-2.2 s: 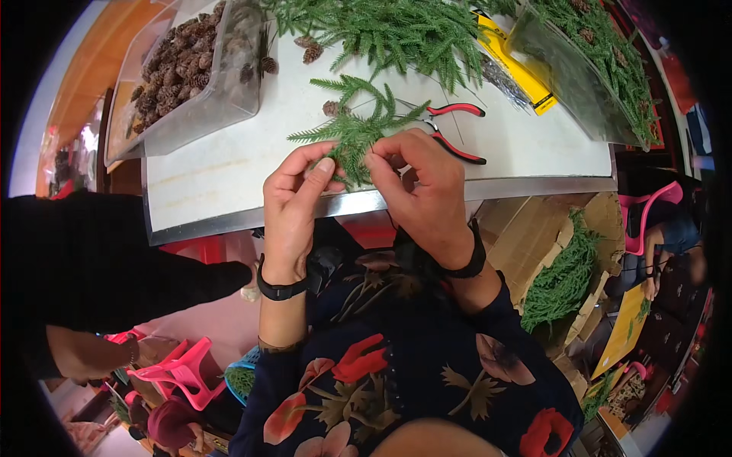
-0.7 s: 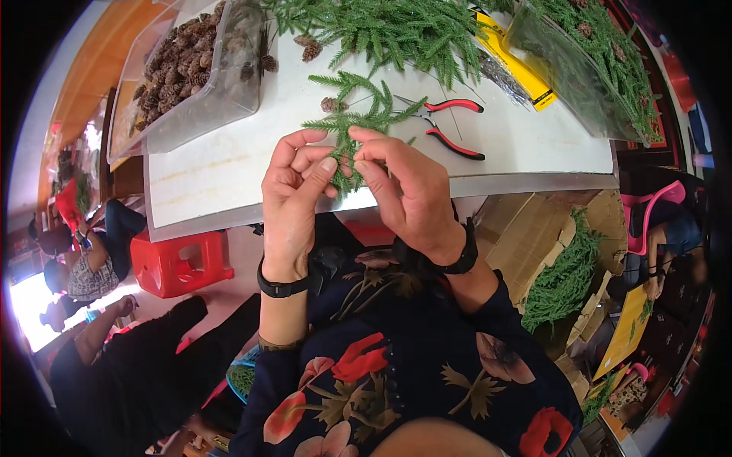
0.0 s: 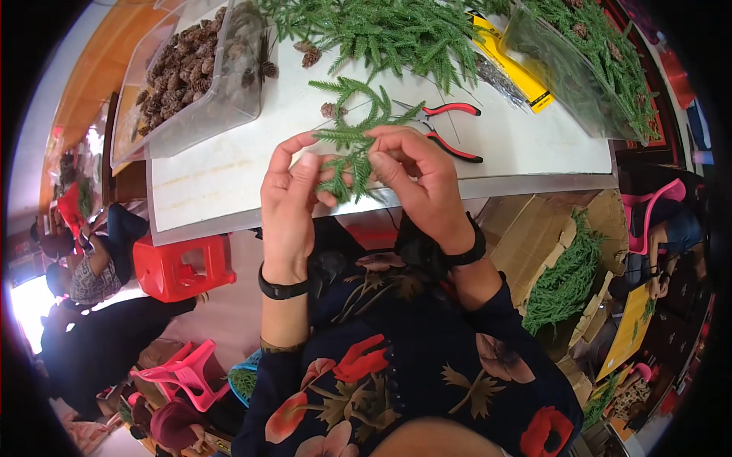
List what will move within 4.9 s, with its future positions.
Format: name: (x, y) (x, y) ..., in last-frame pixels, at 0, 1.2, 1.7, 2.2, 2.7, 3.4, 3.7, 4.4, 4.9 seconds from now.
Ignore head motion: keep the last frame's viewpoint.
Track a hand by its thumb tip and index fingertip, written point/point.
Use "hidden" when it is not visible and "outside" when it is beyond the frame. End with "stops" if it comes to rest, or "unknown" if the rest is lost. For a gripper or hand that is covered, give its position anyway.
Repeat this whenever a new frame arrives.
green pine sprig with wired pine cone: (351, 163) (348, 159) (319, 180) (248, 204) (214, 230) (236, 201) (251, 203) (299, 189) (310, 194)
left hand: (303, 154)/(314, 136) (305, 166)/(309, 150) (282, 191)/(289, 169) (236, 232)/(218, 205) (214, 242)/(209, 232) (226, 212)/(231, 203) (236, 207)/(243, 193) (308, 196)/(301, 188) (313, 199)/(304, 193)
right hand: (379, 155)/(376, 149) (384, 151)/(379, 146) (350, 184)/(346, 182) (273, 205)/(273, 202) (232, 227)/(233, 222) (246, 205)/(244, 199) (265, 211)/(257, 190) (311, 203)/(320, 173) (319, 185)/(322, 163)

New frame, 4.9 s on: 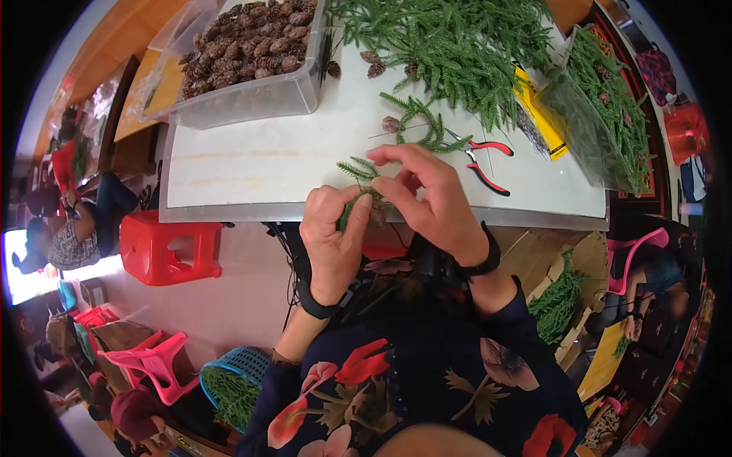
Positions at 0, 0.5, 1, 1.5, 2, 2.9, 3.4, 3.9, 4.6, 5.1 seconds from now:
green pine sprig with wired pine cone: (364, 197) (387, 219) (389, 234) (388, 218) (383, 224) (387, 259) (392, 265) (389, 213) (389, 233) (385, 250)
red and black needle-nose pliers: (476, 158) (476, 158) (476, 158) (476, 157) (490, 150) (434, 206) (433, 213) (430, 201) (433, 190) (426, 195)
left hand: (364, 202)/(359, 194) (380, 209)/(381, 205) (382, 212)/(388, 215) (375, 207)/(374, 205) (371, 203)/(375, 204) (375, 225)/(382, 228) (389, 231)/(401, 236) (393, 206)/(392, 201) (377, 206)/(384, 198) (380, 211)/(390, 205)
right hand: (381, 189)/(387, 169) (390, 194)/(387, 191) (393, 209)/(390, 201) (491, 184)/(491, 140) (495, 168)/(496, 142) (450, 219)/(432, 194) (454, 223)/(434, 209) (446, 218)/(447, 206) (444, 205)/(430, 173) (438, 207)/(425, 184)

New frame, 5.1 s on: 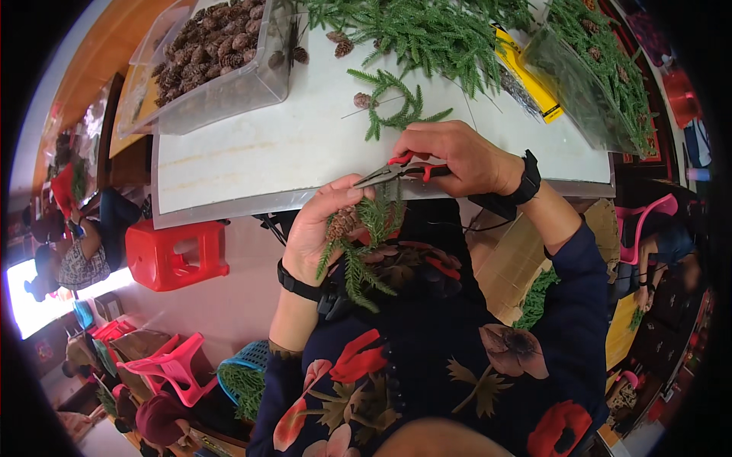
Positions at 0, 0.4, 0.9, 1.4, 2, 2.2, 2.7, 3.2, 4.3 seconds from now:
green pine sprig with wired pine cone: (364, 231) (360, 195) (367, 214) (365, 229) (365, 220) (364, 235) (371, 260) (380, 258) (370, 196)
red and black needle-nose pliers: (405, 169) (401, 170) (408, 159) (407, 164) (413, 168) (415, 176) (428, 190) (441, 198) (416, 179)
left hand: (355, 190)/(365, 182) (354, 177)/(354, 171) (353, 181)/(358, 175) (352, 192)/(358, 184) (353, 188)/(360, 186) (351, 197)/(359, 195) (365, 221)/(377, 216) (373, 223)/(382, 207) (361, 173)/(364, 170)
right hand: (421, 180)/(403, 157) (419, 186)/(426, 175) (431, 168)/(411, 141) (432, 162)/(407, 143) (427, 188)/(424, 161) (429, 186)/(417, 158) (451, 193)/(432, 173) (455, 206)/(446, 186) (421, 207)/(435, 188)

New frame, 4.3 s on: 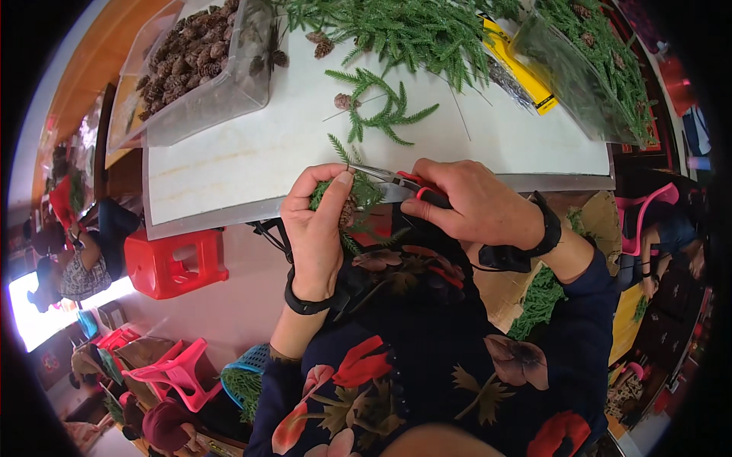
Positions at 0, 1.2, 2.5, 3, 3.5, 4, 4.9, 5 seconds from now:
green pine sprig with wired pine cone: (356, 200) (356, 198) (370, 202) (360, 188) (368, 195) (367, 204) (361, 204) (360, 201)
red and black needle-nose pliers: (404, 181) (405, 174) (408, 162) (414, 164) (411, 176) (410, 181) stops
left hand: (345, 177)/(348, 174) (349, 182)/(351, 163) (356, 184)/(366, 170) (357, 182)/(354, 160) (357, 189)/(361, 167) (358, 190)/(362, 171) (360, 188)/(355, 153) (360, 187)/(352, 150)
right hand: (410, 210)/(424, 189) (411, 200)/(427, 182) (445, 148)/(448, 140) (428, 191)/(432, 169) (424, 207)/(417, 189) (428, 207)/(435, 189) (423, 209)/(435, 182) (421, 208)/(433, 182)

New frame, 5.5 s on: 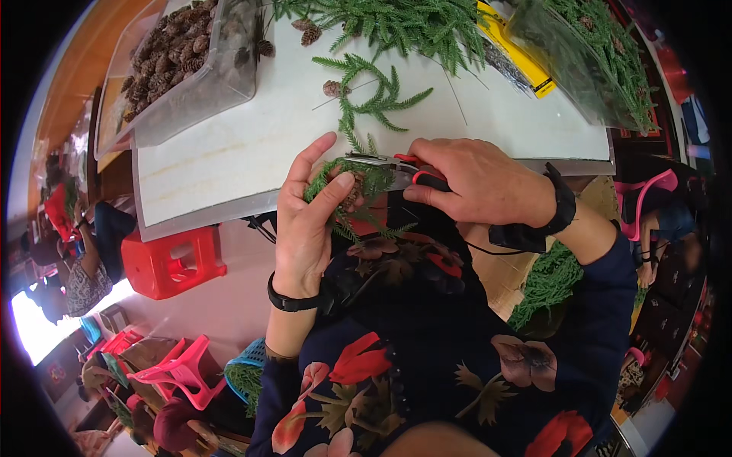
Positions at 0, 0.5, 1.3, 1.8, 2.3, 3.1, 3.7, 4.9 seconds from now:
green pine sprig with wired pine cone: (350, 190) (348, 185) (352, 178) (355, 178) (361, 162) hidden (609, 20) hidden
red and black needle-nose pliers: (404, 167) (404, 166) (407, 169) (411, 162) (451, 159) (646, 40) (632, 58) (460, 90)
left hand: (351, 178)/(336, 139) (355, 175)/(323, 134) (361, 179)/(361, 168) (362, 182)/(360, 158) (360, 183)/(351, 156) (326, 151)/(320, 146) (311, 156)/(306, 154) (290, 106)/(277, 94)
right hand: (412, 193)/(424, 165) (412, 193)/(425, 167) (414, 198)/(426, 174) (420, 189)/(435, 172) (431, 184)/(445, 187) (636, 31)/(640, 51) (634, 67)/(633, 65) (457, 112)/(473, 83)

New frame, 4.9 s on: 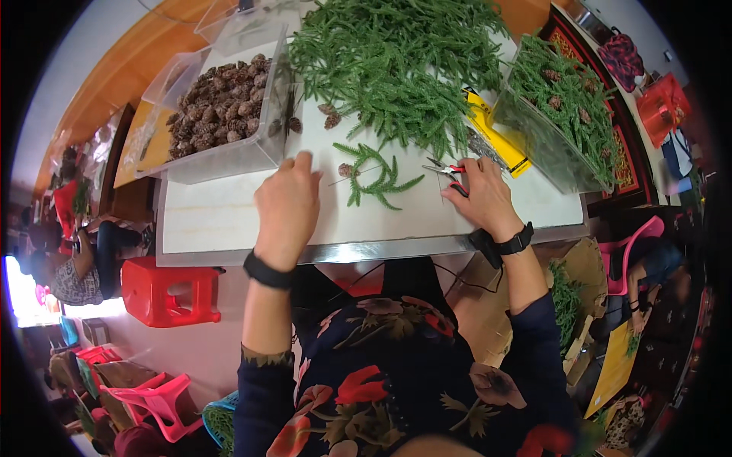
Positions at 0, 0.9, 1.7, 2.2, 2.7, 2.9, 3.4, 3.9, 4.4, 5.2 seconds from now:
red and black needle-nose pliers: (452, 175) (475, 146) (475, 146) (475, 146) (475, 146) (475, 146) (475, 146) (475, 146) (475, 146) hidden
small brown pine cone with wire: (332, 120) (361, 100) (391, 124) (475, 92) (463, 45) (436, 43) (426, 53) (418, 56) (430, 49) (423, 75)
green artificial pine sprig: hidden hidden hidden (401, 97) (371, 25) (354, 49) (363, 33) (379, 51) (367, 58) (387, 68)
left hand: (313, 178)/(304, 166) (352, 96)/(355, 94) (382, 133)/(380, 129) (391, 92)/(393, 80) (330, 22)/(332, 20) (324, 23)/(330, 20) (321, 19)/(311, 11) (353, 33)/(342, 23) (322, 32)/(321, 34) (378, 56)/(378, 45)
right hand: (449, 193)/(464, 167) (402, 95)/(402, 89) (398, 111)/(389, 113) (493, 82)/(482, 81) (480, 29)/(465, 29) (441, 29)/(427, 31) (431, 40)/(421, 44) (413, 41)/(403, 50) (435, 34)/(422, 41) (412, 68)/(416, 72)

